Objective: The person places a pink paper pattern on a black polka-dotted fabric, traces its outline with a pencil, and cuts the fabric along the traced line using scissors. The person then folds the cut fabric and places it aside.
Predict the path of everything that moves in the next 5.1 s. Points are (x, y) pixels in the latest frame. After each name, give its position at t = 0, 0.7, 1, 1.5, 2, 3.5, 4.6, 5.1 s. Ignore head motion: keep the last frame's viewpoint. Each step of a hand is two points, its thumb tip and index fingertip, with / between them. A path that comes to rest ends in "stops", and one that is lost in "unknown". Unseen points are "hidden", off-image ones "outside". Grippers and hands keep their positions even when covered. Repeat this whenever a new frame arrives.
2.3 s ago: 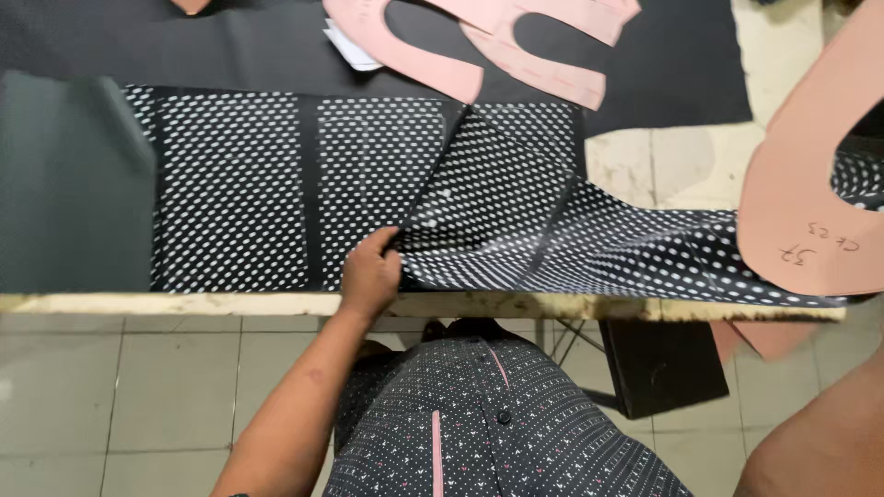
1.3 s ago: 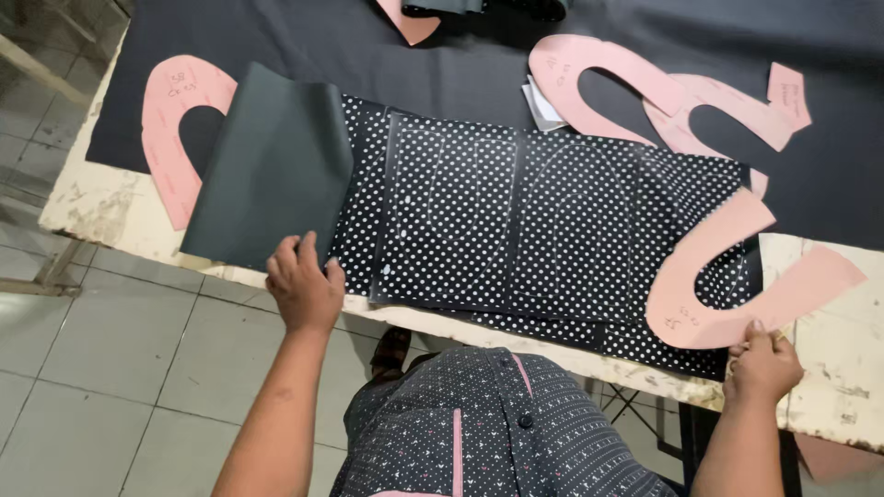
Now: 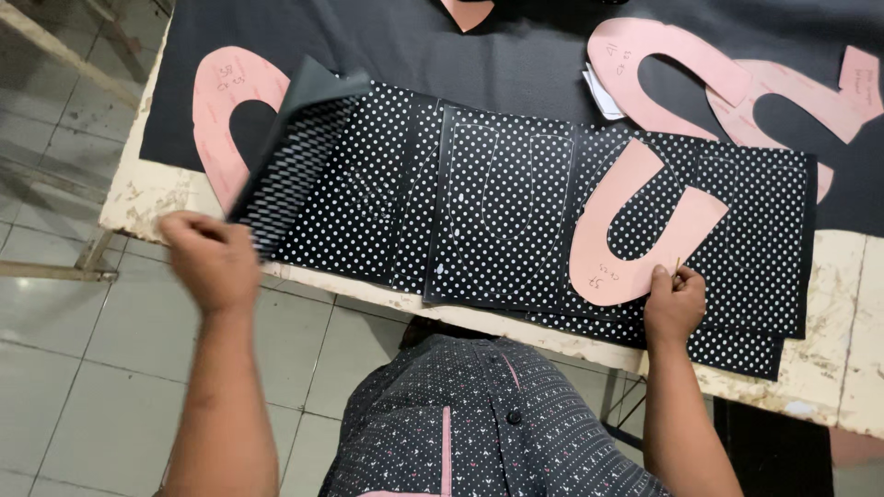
pink U-shaped paper pattern marked 37: (635, 235) (606, 226) (542, 218) (532, 210) (531, 210) (538, 211) stops
long black polka-dot fabric with grey backing: (525, 221) (450, 199) (440, 197) (430, 198) (437, 199) (453, 205) stops
thin yellow pencil: (678, 266) (646, 261) (580, 248) (564, 243) stops
left hand: (214, 225)/(202, 223) (44, 183)/(15, 162) (67, 162)/(63, 159) (108, 127)/(93, 117) (120, 139)/(82, 121) (223, 172)/(216, 148) stops
right hand: (661, 260)/(677, 264) (627, 257)/(631, 257) (562, 238)/(580, 242) (549, 230)/(569, 233) stops

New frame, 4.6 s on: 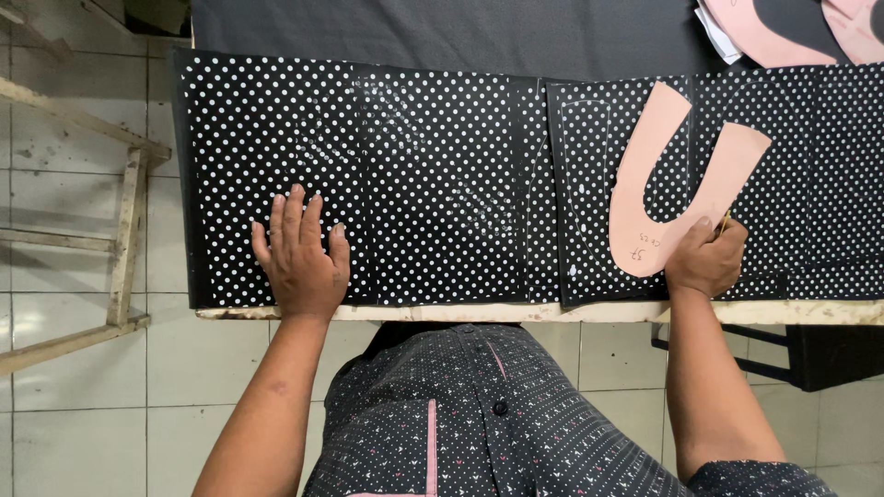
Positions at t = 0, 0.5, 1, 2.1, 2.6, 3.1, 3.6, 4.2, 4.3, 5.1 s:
pink U-shaped paper pattern marked 37: (677, 191) (677, 190) (677, 190) (676, 190) (676, 192) (663, 200) (666, 193) (653, 185) stops
thin yellow pencil: (725, 221) (725, 222) (725, 221) (725, 220) (723, 220) (721, 220) (678, 180) (648, 131) (654, 135) hidden
left hand: (336, 229)/(315, 200) (336, 228)/(316, 200) (337, 228)/(315, 198) (337, 228)/(316, 200) (345, 229)/(321, 198) (426, 249)/(395, 214) (437, 256)/(409, 220) (435, 300)/(417, 273) (406, 288)/(393, 264) outside
right hand: (706, 209)/(725, 214) (705, 211)/(726, 214) (706, 211)/(725, 214) (708, 210)/(725, 214) (716, 214)/(733, 217) (738, 220)/(742, 217) (695, 188)/(694, 182) (656, 168)/(678, 144) (627, 182)/(638, 163) (333, 246)/(352, 235)

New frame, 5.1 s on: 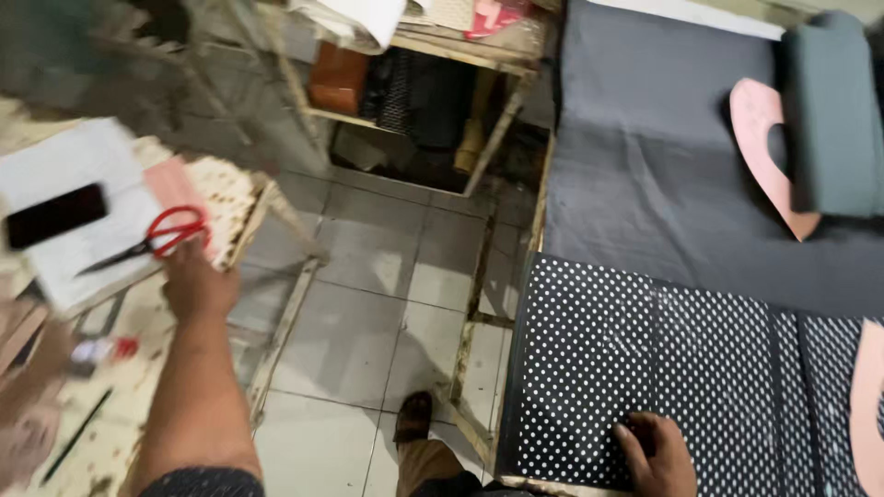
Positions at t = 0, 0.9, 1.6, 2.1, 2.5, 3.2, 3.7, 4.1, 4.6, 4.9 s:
long black polka-dot fabric with grey backing: (718, 393) (718, 393) (718, 393) (718, 393) (740, 377) (747, 382) (752, 389) (732, 375) (729, 371) (736, 375)
red-handled scissors: (152, 243) (151, 264) (250, 257) (682, 486) outside outside outside outside outside outside
left hand: (242, 254)/(197, 217) (191, 270)/(180, 266) (285, 310)/(262, 317) outside (574, 485)/(534, 455) (543, 455)/(527, 460) (637, 488)/outside outside outside outside
right hand: (620, 428)/(632, 419) (622, 423)/(637, 422) (621, 429)/(634, 425) outside outside outside outside outside outside outside

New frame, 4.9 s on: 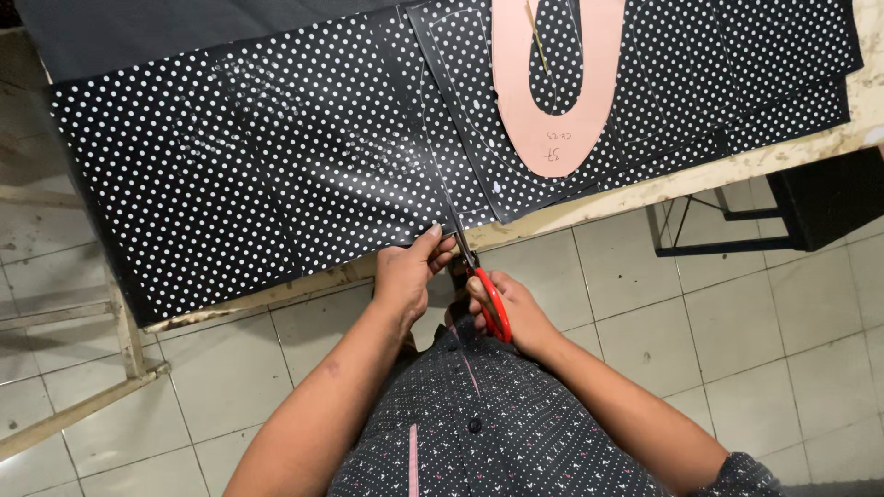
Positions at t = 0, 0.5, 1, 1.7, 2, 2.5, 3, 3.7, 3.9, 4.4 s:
long black polka-dot fabric with grey backing: (456, 119) (458, 118) (458, 119) (464, 119) (467, 117) (482, 111) (636, 68) stops
short cut piece of polka-dot fabric: hidden hidden hidden hidden hidden hidden (231, 172) (271, 186) stops
red-handled scissors: (475, 273) (474, 268) (462, 237) (449, 190) (438, 159) (410, 86) (409, 62) (315, 201) (300, 214) (313, 219)
left hand: (435, 229)/(443, 232) (436, 230)/(444, 238) (435, 231)/(442, 241) (429, 233)/(437, 230) (424, 234)/(427, 228) (417, 243)/(421, 244) (326, 250)/(327, 248) (368, 303)/(375, 288) (346, 302)/(351, 281) (434, 240)/(439, 228)
right hand: (475, 281)/(473, 294) (473, 276)/(476, 293) (460, 242)/(461, 260) (444, 190)/(447, 215) (429, 157)/(435, 186) (384, 78)/(399, 112) (378, 62)/(393, 89) (326, 240)/(323, 207) (311, 245)/(311, 222) (578, 118)/(611, 95)

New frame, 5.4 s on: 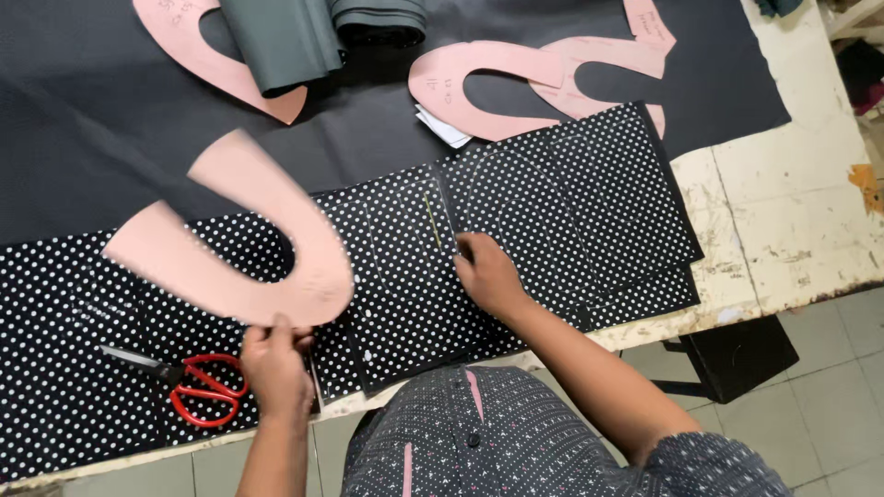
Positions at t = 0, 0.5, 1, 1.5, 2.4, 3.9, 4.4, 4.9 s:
pink U-shaped paper pattern marked 37: (249, 248) (230, 266) stops
long black polka-dot fabric with grey backing: (504, 248) (504, 248) (498, 251) (504, 260) (521, 261) (528, 273) (510, 283) (486, 294)
left hand: (281, 313)/(286, 310) (337, 347)/(325, 341) (388, 345)/(341, 336) (381, 359)/(359, 357) (397, 342)/(378, 341) (439, 360)/(430, 344) stops
right hand: (457, 258)/(460, 238) (431, 232)/(428, 220) (657, 231)/(642, 222) (688, 271)/(696, 267) (701, 270)/(707, 268) (680, 262)/(690, 248) (625, 273)/(656, 241) (588, 294)/(598, 263)

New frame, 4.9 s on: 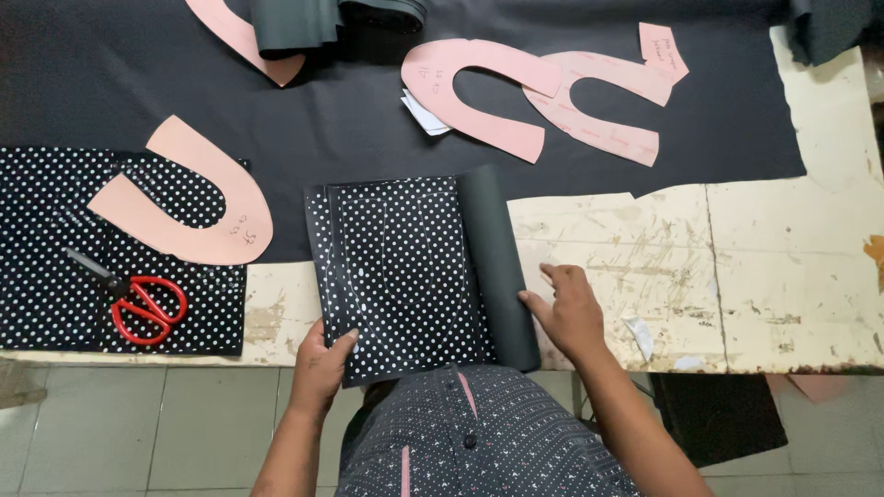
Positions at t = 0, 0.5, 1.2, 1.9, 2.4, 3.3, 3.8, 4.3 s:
long black polka-dot fabric with grey backing: (418, 276) (428, 257) (394, 278) (302, 229) (109, 64) (119, 71) stops
flattened roll of grey-green fabric: (297, 25) (297, 25) (297, 25) (297, 25) (297, 25) outside (204, 14) (200, 14)
pink pointed paper pattern: (238, 39) (238, 39) (238, 39) (238, 39) (238, 39) (238, 39) (295, 10) outside
left hand: (354, 333)/(354, 319) (395, 339)/(391, 318) (398, 342)/(394, 319) (338, 309)/(333, 281) (156, 163)/(118, 123) outside (198, 68)/(139, 40) (284, 186)/(269, 169)
right hand: (520, 298)/(540, 270) (525, 252)/(541, 232) (440, 312)/(442, 288) (392, 311)/(385, 290) (421, 308)/(429, 300) (407, 180)/(418, 174) (405, 169)/(420, 167) (378, 16)/outside

